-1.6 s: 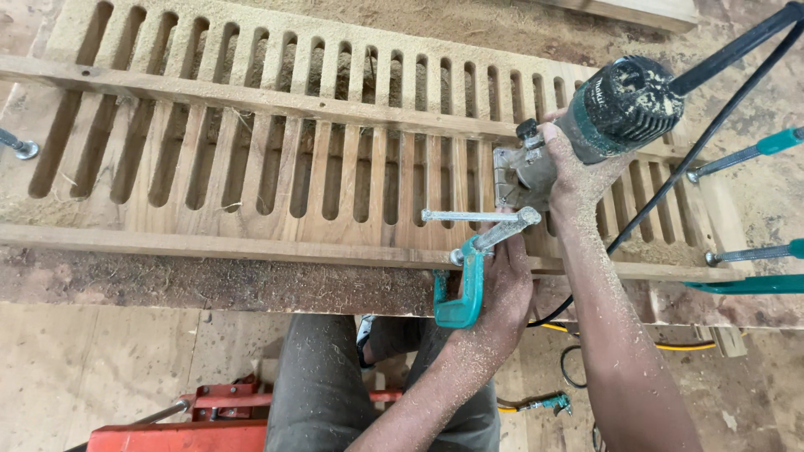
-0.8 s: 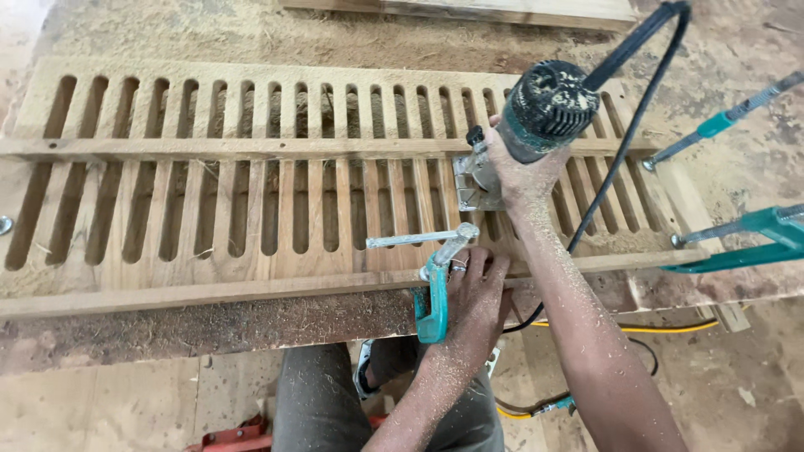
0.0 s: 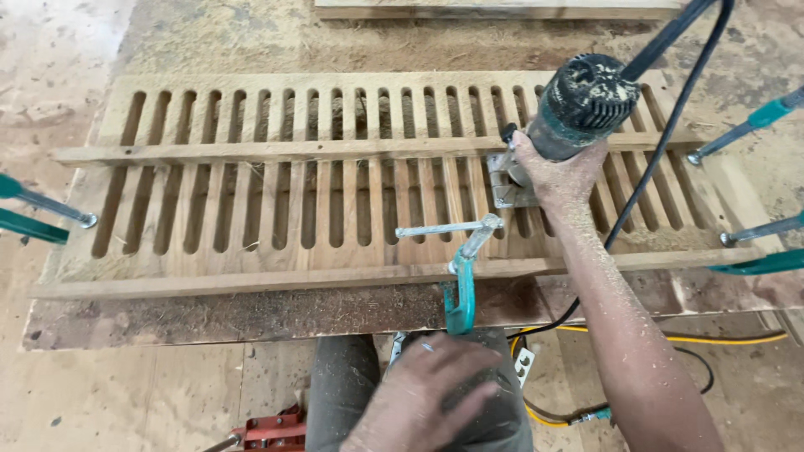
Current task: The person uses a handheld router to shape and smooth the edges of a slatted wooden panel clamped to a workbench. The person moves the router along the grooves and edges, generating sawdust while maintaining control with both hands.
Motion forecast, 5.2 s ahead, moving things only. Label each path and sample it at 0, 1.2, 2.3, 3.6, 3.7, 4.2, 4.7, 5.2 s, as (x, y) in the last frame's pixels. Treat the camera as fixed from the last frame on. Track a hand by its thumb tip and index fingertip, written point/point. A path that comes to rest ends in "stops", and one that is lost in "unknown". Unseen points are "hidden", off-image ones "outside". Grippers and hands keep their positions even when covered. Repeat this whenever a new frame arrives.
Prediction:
teal and black handheld trim router: (562, 126) (563, 175) (573, 176) (575, 187) (571, 187) (562, 158) (556, 131) (557, 126)
left hand: (499, 393)/(505, 362) (525, 161)/(510, 147) (477, 157)/(511, 124) (474, 152)/(483, 132) (476, 150)/(485, 131) (482, 142)/(475, 136) (474, 135)/(482, 111) (487, 147)/(490, 139)
right hand: (517, 134)/(544, 123) (516, 173)/(529, 166) (517, 182)/(533, 162) (519, 196)/(543, 176) (517, 196)/(539, 176) (503, 162)/(592, 135) (511, 147)/(580, 114) (510, 138)/(554, 111)

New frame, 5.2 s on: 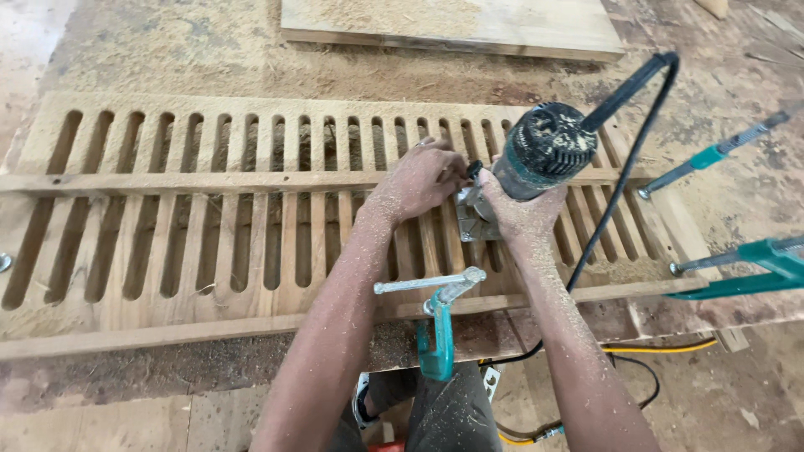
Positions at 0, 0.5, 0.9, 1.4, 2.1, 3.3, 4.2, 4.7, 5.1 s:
teal and black handheld trim router: (528, 167) (529, 166) (533, 169) (535, 186) (544, 210) (515, 149) (551, 156) (566, 179) (569, 192)
left hand: (461, 184)/(464, 176) (459, 195)/(463, 189) (461, 197)/(463, 190) (469, 238)/(476, 205) (483, 292)/(481, 225) (491, 250)/(480, 219) (535, 256)/(504, 212) (516, 279)/(500, 219) (508, 282)/(498, 216)
right hand: (483, 176)/(525, 152) (480, 176)/(523, 151) (486, 177)/(527, 147) (487, 196)/(536, 165) (489, 214)/(539, 172) (458, 158)/(483, 142) (516, 144)/(514, 157) (523, 171)/(560, 146) (512, 190)/(547, 170)

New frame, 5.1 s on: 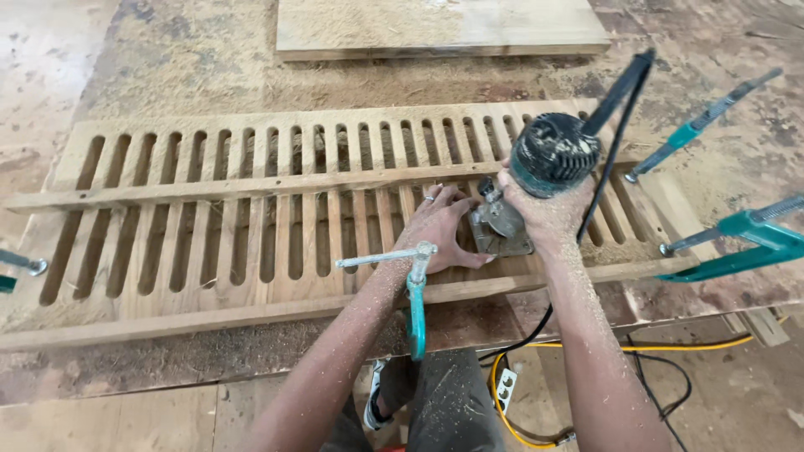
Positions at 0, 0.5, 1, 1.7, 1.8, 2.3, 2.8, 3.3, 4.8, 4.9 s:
teal and black handheld trim router: (538, 176) (539, 178) (539, 171) (535, 159) (534, 157) (533, 152) (534, 150) (537, 153) (542, 178) (542, 181)
left hand: (487, 266)/(476, 205) (483, 263)/(475, 201) (482, 255)/(471, 194) (478, 244)/(468, 198) (477, 242)/(468, 197) (472, 235)/(468, 196) (472, 234)/(467, 198) (477, 234)/(471, 194) (465, 224)/(473, 207) (467, 224)/(474, 209)
right hand: (484, 177)/(515, 156) (489, 180)/(533, 154) (496, 170)/(541, 142) (495, 156)/(545, 128) (493, 156)/(541, 130) (494, 151)/(531, 124) (496, 148)/(552, 127) (499, 150)/(554, 130) (494, 178)/(512, 164) (491, 180)/(514, 164)

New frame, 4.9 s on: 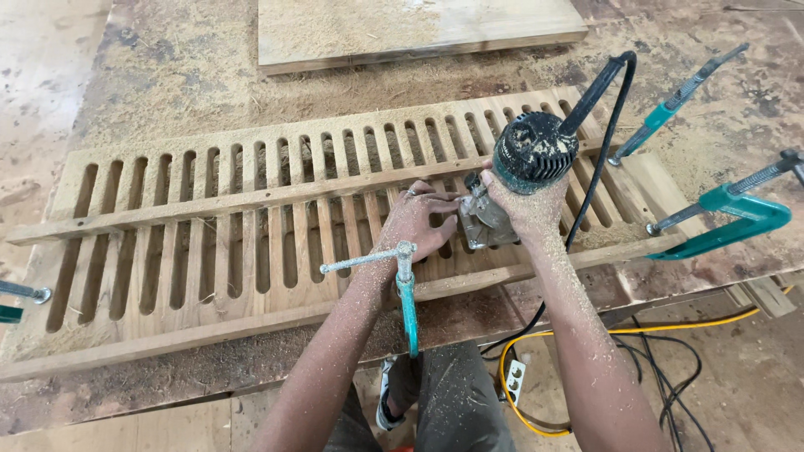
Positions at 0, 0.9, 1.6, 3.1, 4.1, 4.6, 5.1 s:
teal and black handheld trim router: (521, 172) (519, 173) (517, 168) (535, 196) (520, 172) (522, 178) (530, 193)
left hand: (454, 220)/(461, 205) (453, 202)/(461, 203) (498, 283)/(506, 258) (465, 239)/(469, 214) (498, 287)/(519, 257) (459, 241)/(459, 215) (454, 237)/(458, 226)
right hand: (473, 176)/(493, 158) (466, 174)/(525, 155) (470, 175)/(517, 145) (461, 201)/(502, 172) (464, 181)/(509, 151) (464, 184)/(522, 159) (472, 200)/(504, 172)

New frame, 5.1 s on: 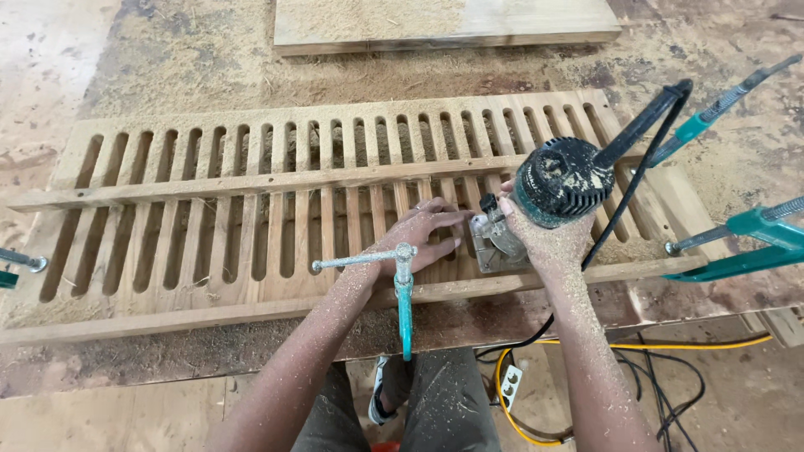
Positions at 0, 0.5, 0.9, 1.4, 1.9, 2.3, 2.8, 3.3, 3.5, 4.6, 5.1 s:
teal and black handheld trim router: (544, 200) (549, 206) (549, 206) (546, 207) (543, 208) (539, 197) (533, 178) (533, 169) (531, 166) (530, 170) (521, 179)
left hand: (460, 240)/(465, 228) (458, 237)/(465, 232) (457, 248)/(469, 223) (455, 241)/(462, 235) (449, 243)/(457, 234) (456, 245)/(455, 234) (450, 245)/(462, 212) (455, 243)/(462, 207) (457, 243)/(462, 205) (438, 218)/(447, 183) (468, 208)/(485, 174)
right hand: (483, 202)/(519, 175) (499, 210)/(525, 185) (497, 212)/(521, 188) (499, 210)/(523, 189) (498, 209)/(522, 191) (497, 190)/(548, 170) (492, 176)/(553, 151) (495, 164)/(539, 139) (493, 162)/(539, 134) (490, 165)/(523, 139) (489, 173)/(503, 164)

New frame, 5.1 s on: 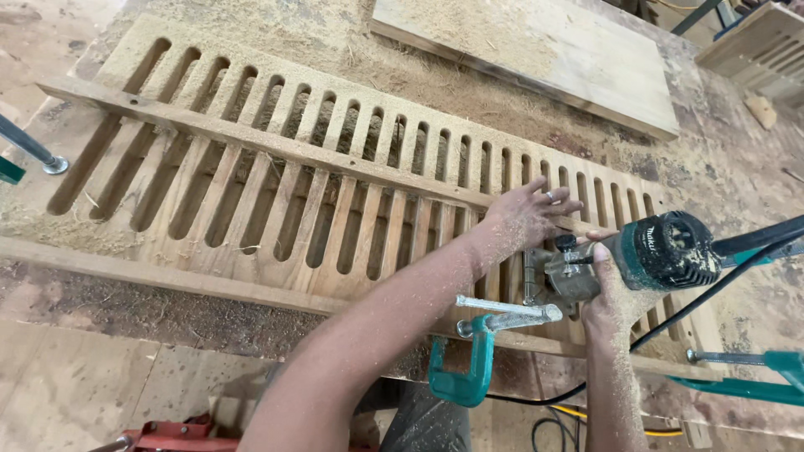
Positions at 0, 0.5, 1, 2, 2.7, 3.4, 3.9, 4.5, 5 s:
teal and black handheld trim router: (631, 259) (629, 249) (622, 235) (619, 222) (627, 227) (626, 246) (645, 280) (632, 258) (616, 272)
left hand: (536, 258)/(559, 229) (499, 230)/(518, 229) (514, 236)/(526, 239) (505, 234)/(536, 231) (522, 284)/(538, 244) (502, 279)/(526, 268) (610, 450)/(623, 426) (544, 385)/(535, 341) (561, 380)/(564, 306)
right hand: (597, 240)/(613, 237) (593, 232)/(625, 221) (590, 216)/(644, 206) (585, 206)/(643, 203) (593, 208)/(620, 200) (584, 233)/(616, 223) (605, 260)/(633, 257) (598, 248)/(619, 243) (578, 271)/(609, 242)

